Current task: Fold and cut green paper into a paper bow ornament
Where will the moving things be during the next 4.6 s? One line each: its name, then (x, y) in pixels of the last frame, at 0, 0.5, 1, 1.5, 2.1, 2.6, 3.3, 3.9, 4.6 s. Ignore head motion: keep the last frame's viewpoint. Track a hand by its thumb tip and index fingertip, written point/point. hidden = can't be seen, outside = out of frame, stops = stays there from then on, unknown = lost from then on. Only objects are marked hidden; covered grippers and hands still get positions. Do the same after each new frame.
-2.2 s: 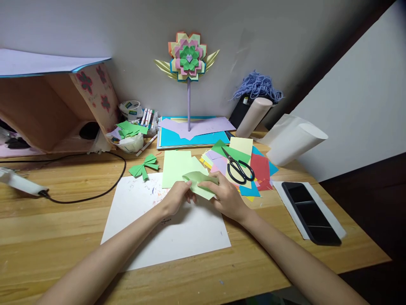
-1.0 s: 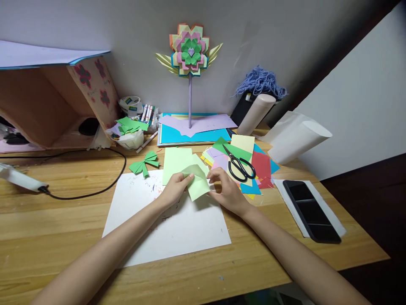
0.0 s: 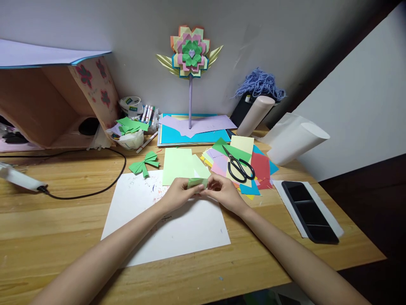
left hand: (205, 187)/(204, 195) (197, 177)/(190, 188) (201, 185)/(196, 178) (204, 185)/(198, 198) (201, 183)/(201, 193) (201, 182)/(199, 193) (202, 186)/(203, 187) (200, 191)/(200, 192) (200, 191)/(201, 194)
right hand: (202, 191)/(208, 189) (202, 187)/(210, 191) (204, 184)/(208, 190) (208, 183)/(209, 185) (206, 182)/(203, 181) (208, 186)/(202, 185) (205, 185)/(205, 186) (204, 191)/(206, 192) (203, 190)/(206, 191)

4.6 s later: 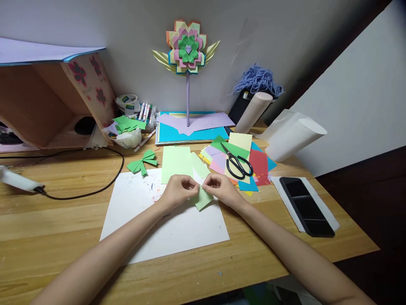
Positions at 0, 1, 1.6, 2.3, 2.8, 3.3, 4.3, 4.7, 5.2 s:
left hand: (199, 189)/(199, 191) (198, 179)/(198, 177) (205, 189)/(206, 169) (192, 172)/(195, 183) (201, 181)/(203, 172) (198, 188)/(202, 169) (196, 180)/(201, 178) (194, 173)/(195, 180) (191, 169)/(189, 165)
right hand: (202, 187)/(205, 189) (204, 185)/(207, 188) (209, 173)/(216, 181) (209, 175)/(217, 183) (210, 178)/(210, 179) (210, 179)/(214, 187) (211, 173)/(206, 174) (206, 184)/(200, 176) (206, 177)/(211, 165)

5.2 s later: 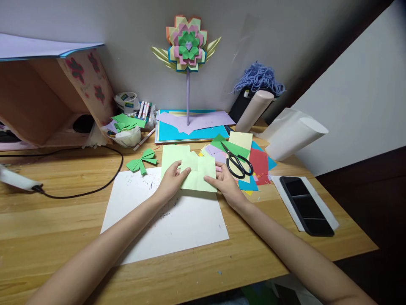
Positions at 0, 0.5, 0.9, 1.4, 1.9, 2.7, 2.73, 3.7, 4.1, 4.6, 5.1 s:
left hand: (191, 168)/(188, 164) (195, 177)/(192, 156) (202, 183)/(202, 162) (201, 183)/(202, 163) (198, 182)/(204, 175) (195, 182)/(204, 176) (195, 182)/(204, 176) (196, 181)/(206, 169) (202, 184)/(204, 181) (188, 172)/(187, 176) (191, 173)/(190, 178)
right hand: (205, 176)/(211, 164) (206, 177)/(203, 169) (207, 174)/(199, 174) (205, 180)/(198, 177) (204, 180)/(196, 178) (206, 184)/(201, 177) (206, 184)/(201, 177) (209, 175)/(207, 174) (205, 181)/(205, 179) (202, 185)/(213, 171) (205, 184)/(202, 179)

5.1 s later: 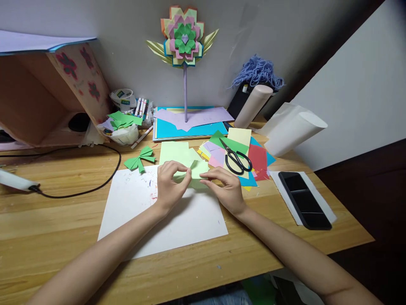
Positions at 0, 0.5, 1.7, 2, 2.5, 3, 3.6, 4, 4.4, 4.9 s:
left hand: (189, 171)/(188, 175) (195, 173)/(196, 174) (193, 164)/(198, 172) (194, 167)/(196, 173) (191, 163)/(195, 169) (198, 170)/(200, 166) (199, 172)/(200, 170) (201, 174)/(199, 168) (201, 175)/(199, 169) (200, 172)/(199, 175)
right hand: (203, 181)/(200, 176) (205, 179)/(204, 180) (211, 171)/(213, 171) (207, 175)/(209, 174) (206, 177)/(207, 176) (205, 180)/(205, 177) (207, 180)/(206, 179) (205, 180)/(204, 178) (207, 180)/(205, 179) (208, 178)/(208, 173)

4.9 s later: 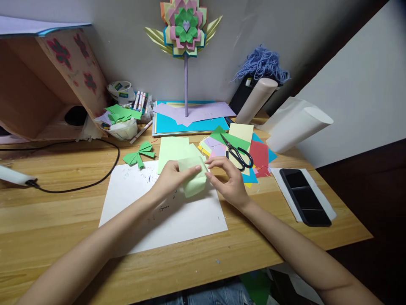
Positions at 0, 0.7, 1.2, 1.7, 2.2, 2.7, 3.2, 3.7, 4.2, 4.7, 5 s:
left hand: (201, 168)/(200, 171) (201, 174)/(194, 157) (203, 173)/(194, 162) (202, 175)/(202, 171) (201, 174)/(204, 172) (202, 176)/(206, 176) (196, 169)/(201, 165) (202, 174)/(210, 162) (201, 175)/(208, 171) (200, 175)/(204, 178) (199, 178)/(207, 181)
right hand: (208, 174)/(208, 169) (208, 173)/(214, 158) (207, 175)/(206, 169) (205, 177)/(205, 170) (208, 174)/(208, 171) (213, 175)/(213, 175) (213, 169)/(214, 160) (209, 175)/(209, 167) (211, 175)/(212, 169) (210, 175)/(207, 171) (211, 176)/(210, 176)

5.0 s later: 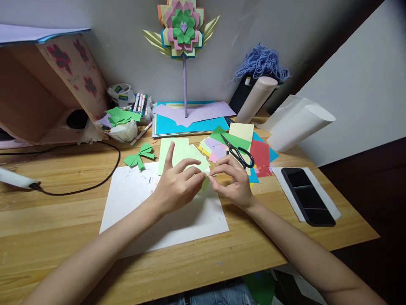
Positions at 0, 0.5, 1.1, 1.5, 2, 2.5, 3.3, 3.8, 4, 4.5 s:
left hand: (199, 179)/(207, 182) (201, 181)/(204, 187) (199, 174)/(205, 177) (201, 177)/(208, 176) (198, 163)/(203, 158) (199, 167)/(202, 169) (202, 175)/(207, 158) (204, 178)/(211, 164) (204, 177)/(211, 169) (202, 177)/(207, 178)
right hand: (211, 177)/(209, 176) (210, 179)/(208, 180) (219, 159)/(210, 163) (211, 168)/(207, 161) (206, 175)/(205, 173) (204, 180)/(204, 172) (210, 173)/(211, 161) (211, 171)/(212, 164) (211, 171)/(212, 166) (208, 177)/(206, 172)

